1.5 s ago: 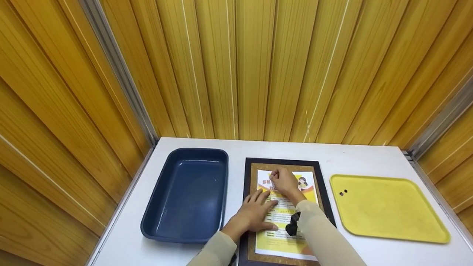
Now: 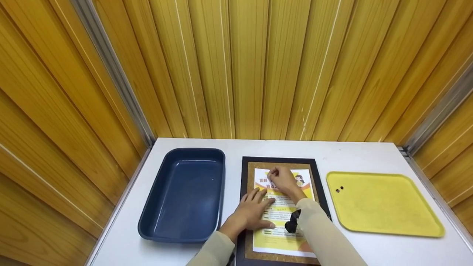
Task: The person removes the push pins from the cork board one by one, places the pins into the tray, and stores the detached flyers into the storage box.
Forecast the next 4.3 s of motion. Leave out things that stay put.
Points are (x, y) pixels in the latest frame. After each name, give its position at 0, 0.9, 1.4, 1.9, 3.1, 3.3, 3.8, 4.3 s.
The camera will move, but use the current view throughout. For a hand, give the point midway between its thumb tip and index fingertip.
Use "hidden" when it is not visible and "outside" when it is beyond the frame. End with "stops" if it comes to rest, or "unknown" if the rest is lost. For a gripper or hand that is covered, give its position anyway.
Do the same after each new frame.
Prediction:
small push pin: (268, 176) (275, 180) (313, 179) (343, 188) (341, 191) stops
right hand: (273, 178) (279, 183) (316, 184) (347, 189) (346, 193) (342, 191) (324, 197) (316, 209)

